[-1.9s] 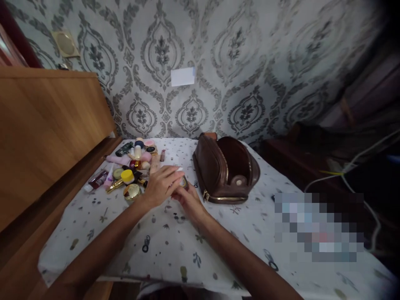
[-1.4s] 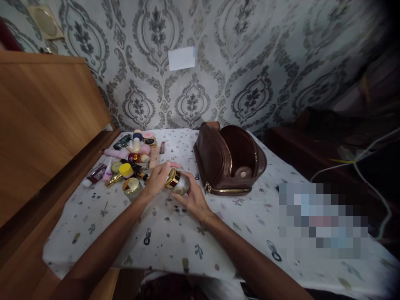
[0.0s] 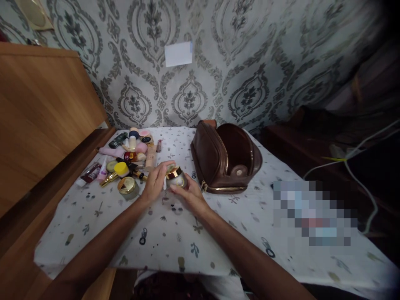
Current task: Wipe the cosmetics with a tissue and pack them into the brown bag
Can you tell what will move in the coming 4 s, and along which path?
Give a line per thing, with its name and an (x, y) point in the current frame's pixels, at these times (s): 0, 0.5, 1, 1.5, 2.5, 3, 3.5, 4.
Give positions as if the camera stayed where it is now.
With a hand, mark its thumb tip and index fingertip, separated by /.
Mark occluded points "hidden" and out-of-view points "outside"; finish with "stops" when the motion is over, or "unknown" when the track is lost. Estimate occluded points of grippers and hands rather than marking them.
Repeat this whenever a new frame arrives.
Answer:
white tissue: (165, 182) (164, 173) (177, 177) (174, 177) (168, 176) (182, 174) (161, 175) (162, 183)
left hand: (166, 164)/(175, 164) (164, 165)/(170, 167) (175, 177)/(181, 177) (185, 185)/(178, 164) (175, 176)/(178, 169) (184, 193)/(190, 191) (165, 170)/(168, 165) (159, 162)/(173, 167)
right hand: (170, 185)/(172, 175) (177, 176)/(170, 178) (192, 168)/(176, 174) (191, 167)/(175, 170) (182, 174)/(184, 175) (185, 168)/(183, 173) (179, 174)/(176, 178) (171, 187)/(179, 167)

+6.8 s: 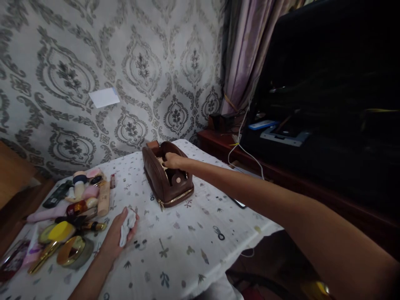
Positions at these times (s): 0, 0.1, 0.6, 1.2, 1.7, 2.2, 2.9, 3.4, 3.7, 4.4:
frosted jar with gold lid: (75, 252) (75, 252) (75, 252) (85, 251) (94, 251) (127, 242) (126, 224) (129, 234) (124, 224) (130, 218)
white tissue: (127, 226) (129, 226) (136, 235) (77, 249) (85, 249) (120, 221) (113, 235) (130, 218) (117, 214) (118, 218)
left hand: (130, 208)/(138, 219) (131, 208)/(138, 220) (147, 226)/(143, 238) (77, 244)/(72, 233) (99, 249)/(95, 233) (122, 229)/(134, 219) (110, 218)/(123, 211) (126, 215)/(134, 214) (114, 199)/(129, 207) (112, 213)/(124, 213)
right hand: (158, 164)/(161, 161) (166, 171)/(167, 173) (177, 199)/(170, 189) (124, 248)/(114, 248) (105, 272)/(104, 234) (117, 255)/(114, 236) (116, 241)/(125, 215) (120, 247)/(119, 225) (115, 244)/(119, 216) (122, 232)/(129, 206)

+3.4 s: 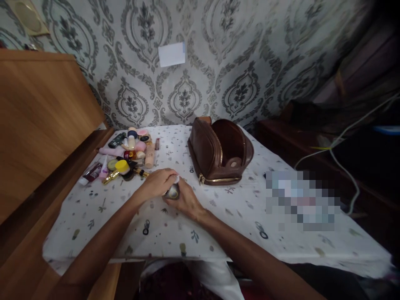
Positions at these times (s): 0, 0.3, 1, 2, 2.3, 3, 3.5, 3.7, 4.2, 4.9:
frosted jar with gold lid: (173, 191) (172, 181) (176, 178) (171, 180) (172, 175) (180, 171) (176, 174) (177, 172) (178, 169) (178, 168)
white tissue: (176, 178) (167, 171) (168, 174) (163, 179) (163, 185) (166, 178) (169, 173) (169, 170) (185, 172) (173, 184)
left hand: (174, 175)/(179, 177) (168, 157)/(176, 169) (165, 168)/(173, 173) (168, 170)/(176, 169) (162, 163)/(168, 172) (182, 180)/(179, 161) (185, 185)/(178, 161) (180, 180)/(179, 162) (182, 188)/(189, 184) (180, 177)/(175, 161)
right hand: (166, 196)/(167, 180) (166, 192)/(169, 173) (170, 186)/(177, 168) (179, 175)/(170, 176) (180, 172)/(170, 171) (181, 173)/(182, 168) (183, 172)/(180, 168) (183, 171)/(180, 164) (189, 166)/(181, 170) (184, 171)/(184, 164)

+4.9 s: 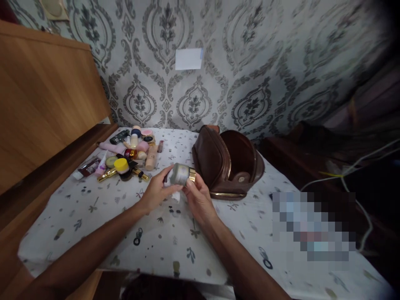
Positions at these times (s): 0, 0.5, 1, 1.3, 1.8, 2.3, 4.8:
frosted jar with gold lid: (182, 175) (185, 176) (177, 181) (176, 178) (178, 183) (181, 186) (228, 154)
white tissue: (174, 191) (170, 175) (167, 186) (165, 192) (167, 192) (176, 182) hidden
left hand: (182, 184)/(178, 166) (173, 175)/(176, 167) unknown
right hand: (188, 179)/(188, 172) (181, 183)/(192, 170) (184, 183)/(180, 174) (174, 187)/(183, 171) (169, 193)/(178, 175) (172, 193)/(173, 181) (225, 145)/(228, 147)

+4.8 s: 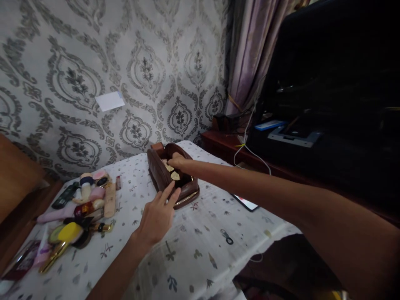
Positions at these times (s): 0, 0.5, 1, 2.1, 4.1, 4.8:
white tissue: hidden (152, 232) (147, 235) (72, 236) hidden hidden
small jar with yellow lid: (71, 233) (71, 233) (71, 233) (82, 228) (112, 214) (112, 214)
red jar with amber lid: (84, 210) (84, 210) (84, 210) (84, 210) (128, 206) (130, 209)
left hand: (167, 205)/(179, 189) (148, 242)/(161, 230) (146, 247)/(157, 235) (82, 227)/(83, 218) unknown

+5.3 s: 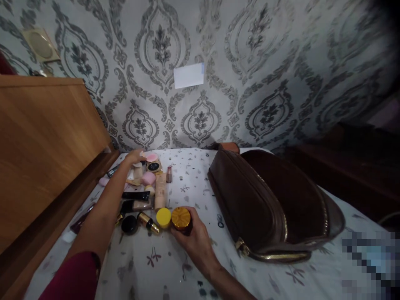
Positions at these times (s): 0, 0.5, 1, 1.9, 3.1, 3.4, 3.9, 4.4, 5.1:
white tissue: hidden (140, 153) hidden hidden (140, 152) (164, 229) (172, 250) (180, 279) (172, 288)
red jar with amber lid: (181, 219) (181, 220) (182, 220) (182, 220) (181, 220) (180, 220) (188, 250) (195, 258) (184, 274)
left hand: (146, 156)/(145, 153) (144, 156)/(141, 149) (141, 166)/(148, 155) (159, 157)/(158, 153) (144, 153)/(144, 153) (179, 204)/(183, 203) (184, 220)/(192, 213) (179, 241)/(184, 214) (173, 242)/(186, 228)
right hand: (174, 227)/(178, 213) (174, 227)/(178, 213) (174, 228)/(178, 214) (174, 229)/(177, 214) (175, 229)/(179, 211) (172, 229)/(177, 210) (178, 259)/(180, 228) (186, 266)/(185, 236) (187, 271)/(176, 249)

